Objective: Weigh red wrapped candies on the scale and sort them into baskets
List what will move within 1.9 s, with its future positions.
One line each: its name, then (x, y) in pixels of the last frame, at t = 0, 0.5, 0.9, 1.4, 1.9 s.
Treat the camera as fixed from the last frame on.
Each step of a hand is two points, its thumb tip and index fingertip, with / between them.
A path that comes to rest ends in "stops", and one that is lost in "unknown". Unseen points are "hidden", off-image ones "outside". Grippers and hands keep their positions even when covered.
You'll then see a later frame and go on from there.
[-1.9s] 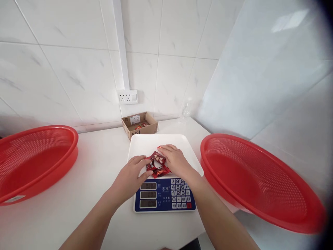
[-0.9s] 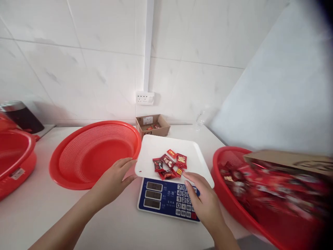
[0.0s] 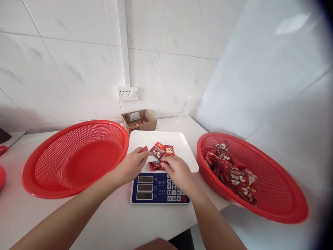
dark brown wrapped candy: (152, 158) (154, 157) (155, 155) (121, 154) (95, 154)
dark red and black wrapped candy: (156, 165) (157, 162) (162, 162) (118, 172) (75, 181)
left hand: (147, 155)/(154, 155) (156, 162)/(160, 162) (160, 153)/(160, 162) (109, 147)/(110, 142) (160, 161)/(162, 145)
right hand: (163, 163)/(159, 163) (163, 162)/(157, 161) (163, 161)/(162, 165) (171, 154)/(170, 147) (168, 160)/(165, 155)

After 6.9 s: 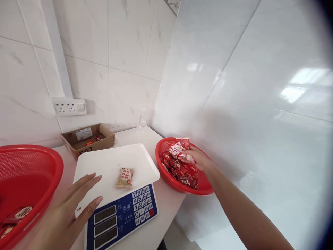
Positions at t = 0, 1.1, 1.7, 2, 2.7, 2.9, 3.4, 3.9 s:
beige snack packet: (125, 178) (125, 178) (120, 182) stops
long pink candy packet: hidden (88, 224) (84, 231) outside (99, 199) (105, 201) (110, 181) (108, 173)
red and white checkered candy packet: (178, 150) (72, 186) (70, 189) (99, 201) (133, 172) stops
red square packet with white picture: (183, 143) (136, 162) (122, 163) stops
right hand: (181, 152)/(180, 149) (133, 167)/(132, 159) (120, 181)/(115, 171) (108, 201)/(102, 194) (134, 167)/(131, 158) (118, 196)/(114, 184) (120, 174)/(119, 173) (124, 162)/(121, 159)

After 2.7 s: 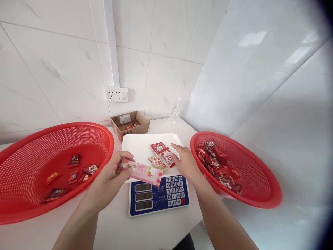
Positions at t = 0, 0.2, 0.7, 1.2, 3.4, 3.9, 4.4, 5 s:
long pink candy packet: (143, 172) (148, 176) (150, 161) (147, 153) stops
small red candy with white label: hidden hidden hidden hidden hidden hidden (203, 155) (200, 175)
left hand: (131, 165)/(131, 159) (137, 169)/(137, 163) (138, 168)/(139, 162) (134, 165)/(134, 155) unknown
right hand: (170, 154)/(167, 145) (160, 175)/(155, 164) (161, 156)/(160, 155) (162, 147)/(159, 144) (218, 171)/(220, 175) (217, 169)/(219, 172) (203, 158)/(200, 156) (192, 169)/(188, 166)

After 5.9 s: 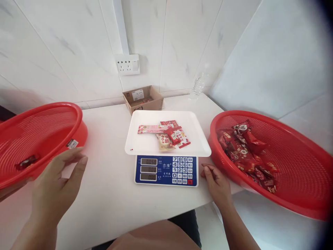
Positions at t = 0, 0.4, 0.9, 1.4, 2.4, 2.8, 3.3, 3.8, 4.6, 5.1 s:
long pink candy packet: (152, 128) (152, 128) (152, 128) (152, 128) (152, 128) (160, 128) (180, 137) (185, 124) (95, 124) (90, 135)
red and white checkered candy packet: (178, 138) (178, 138) (178, 138) (178, 138) (178, 138) (178, 138) (178, 138) (178, 138) (178, 138) (180, 130)
small red candy with white label: hidden hidden hidden hidden hidden hidden hidden (188, 135) (108, 126) (74, 137)
left hand: (83, 159)/(80, 148) (95, 166)/(94, 154) unknown
right hand: (204, 167)/(201, 166) (204, 167)/(200, 167) (203, 168)/(200, 167) (202, 168)/(199, 167) (203, 169)/(200, 167) (203, 168)/(199, 167) (203, 168)/(199, 167) (192, 143)/(192, 132) (180, 127)/(178, 119) (177, 132)/(176, 119)

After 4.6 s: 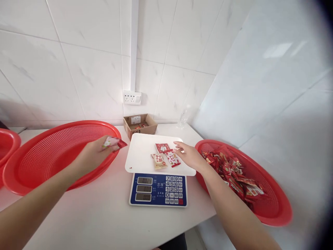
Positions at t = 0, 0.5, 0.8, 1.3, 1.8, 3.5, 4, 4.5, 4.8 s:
beige snack packet: (159, 161) (159, 161) (157, 167) (150, 161) hidden hidden hidden hidden hidden
long pink candy packet: (111, 142) (103, 150) (98, 155) stops
red and white checkered candy packet: (173, 159) (173, 152) (159, 164) (152, 155) (106, 155) hidden hidden hidden hidden
red square packet with white picture: (163, 148) (163, 148) (163, 148) (162, 149) (161, 150) (98, 159) stops
small red candy with white label: (121, 144) (91, 148) stops
flat red packet with white label: hidden hidden hidden hidden hidden hidden hidden (225, 160) (185, 149)
plain red candy pouch: hidden hidden hidden hidden hidden hidden hidden (217, 154) (179, 139)
left hand: (119, 145)/(118, 145) (117, 160)/(122, 146) (126, 157)/(131, 147) (155, 156)/(149, 141) (111, 152)/(110, 136) unknown
right hand: (173, 150)/(171, 143) (170, 154)/(170, 143) (158, 166)/(156, 151) (154, 153)/(150, 148) (164, 153)/(158, 145) (225, 180)/(211, 168) (210, 175)/(205, 157) (229, 153)/(225, 152) (189, 140)/(190, 140)

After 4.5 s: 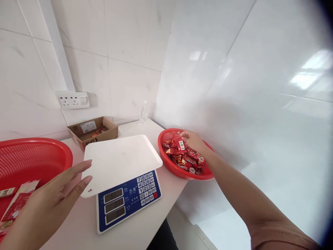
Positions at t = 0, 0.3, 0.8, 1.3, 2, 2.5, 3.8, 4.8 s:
flat red packet with white label: (181, 144) (144, 148) (99, 188) (78, 176) (103, 188) (95, 183) (116, 165) (120, 163)
plain red candy pouch: (174, 142) (142, 138) (112, 162) (81, 156) (125, 161) (141, 158) (134, 156) (134, 156)
small dark red candy packet: hidden (146, 129) (119, 152) (117, 173) (122, 162) (125, 154) stops
right hand: (182, 138)/(179, 138) (149, 137)/(150, 137) (106, 157)/(112, 153) (118, 178)/(113, 175) (119, 160)/(116, 149) (139, 154)/(135, 149) (133, 165)/(125, 160) (183, 158)/(180, 148)

